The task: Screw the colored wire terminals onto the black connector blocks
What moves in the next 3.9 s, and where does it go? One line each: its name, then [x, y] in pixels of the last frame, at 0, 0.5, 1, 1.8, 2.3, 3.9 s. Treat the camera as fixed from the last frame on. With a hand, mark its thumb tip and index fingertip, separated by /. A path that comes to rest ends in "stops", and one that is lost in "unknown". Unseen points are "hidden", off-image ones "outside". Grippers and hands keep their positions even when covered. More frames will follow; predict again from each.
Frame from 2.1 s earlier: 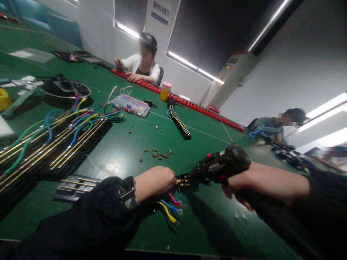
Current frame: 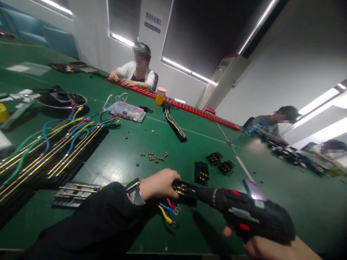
black cordless drill: [246, 216] [242, 204] [213, 164] [218, 171] [219, 170] [237, 236]
black connector block: [185, 192] [185, 193] [186, 193] [186, 193] [186, 192] [183, 182]
left hand: [177, 197]/[179, 187] [177, 199]/[179, 188] [177, 198]/[179, 189] [177, 198]/[180, 188] [177, 197]/[179, 190] [154, 163]/[155, 164]

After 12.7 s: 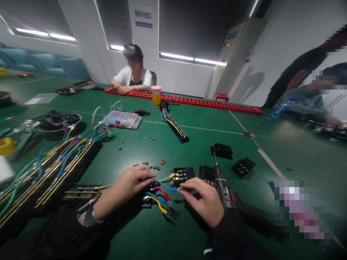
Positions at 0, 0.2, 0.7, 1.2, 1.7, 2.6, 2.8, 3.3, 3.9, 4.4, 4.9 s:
black connector block: [183, 176] [183, 176] [183, 176] [183, 176] [183, 176] [183, 173] [183, 173] [184, 181] [182, 183] stops
black rail with brass rods and colored wires: [100, 194] [101, 193] [101, 194] [101, 194] [98, 194] [97, 195] [89, 195] [91, 198] [107, 192] [102, 198] [96, 204]
left hand: [154, 181]/[157, 179] [154, 181]/[157, 179] [153, 180]/[156, 179] [154, 180]/[156, 179] [154, 180]/[157, 180] [154, 174]/[154, 176] [163, 178]/[166, 175] [174, 193]/[172, 194] [174, 196]/[173, 199] [174, 195]/[172, 196] [173, 195]/[170, 195]
right hand: [183, 192]/[180, 187] [181, 193]/[178, 188] [181, 195]/[179, 192] [180, 194]/[179, 192] [178, 194]/[178, 191] [179, 188]/[173, 177] [181, 185]/[173, 176] [183, 195]/[173, 185] [186, 199]/[176, 191] [183, 198]/[176, 190] [182, 199]/[176, 193]

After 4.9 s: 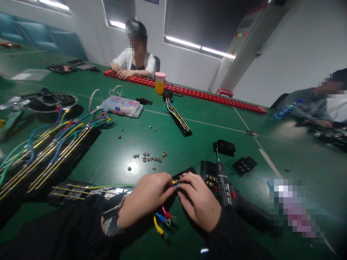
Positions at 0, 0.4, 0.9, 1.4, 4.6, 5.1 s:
black cordless drill: [228, 192] [228, 192] [228, 192] [228, 192] hidden [246, 191]
right hand: [184, 193]/[178, 187] [183, 192]/[177, 187] [183, 191]/[177, 188] [236, 196]/[233, 186] unknown

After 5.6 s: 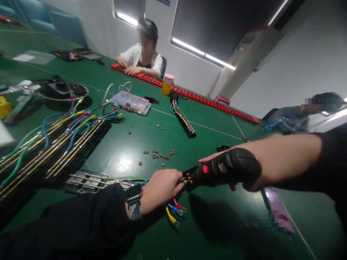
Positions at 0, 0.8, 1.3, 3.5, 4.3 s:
black cordless drill: [228, 168] [229, 168] [232, 178] [238, 183] [234, 180]
black connector block: [190, 178] [191, 179] [193, 187] stops
black rail with brass rods and colored wires: [104, 183] [105, 183] [105, 182] [108, 174] [109, 173]
left hand: [183, 185]/[178, 185] [183, 185]/[178, 185] [182, 184]/[177, 185] [188, 195]/[186, 182] [185, 193]/[188, 184]
right hand: [236, 175]/[225, 175] [232, 200]/[237, 207] [238, 216]/[235, 214] [226, 206]/[239, 239] [229, 214]/[260, 240]

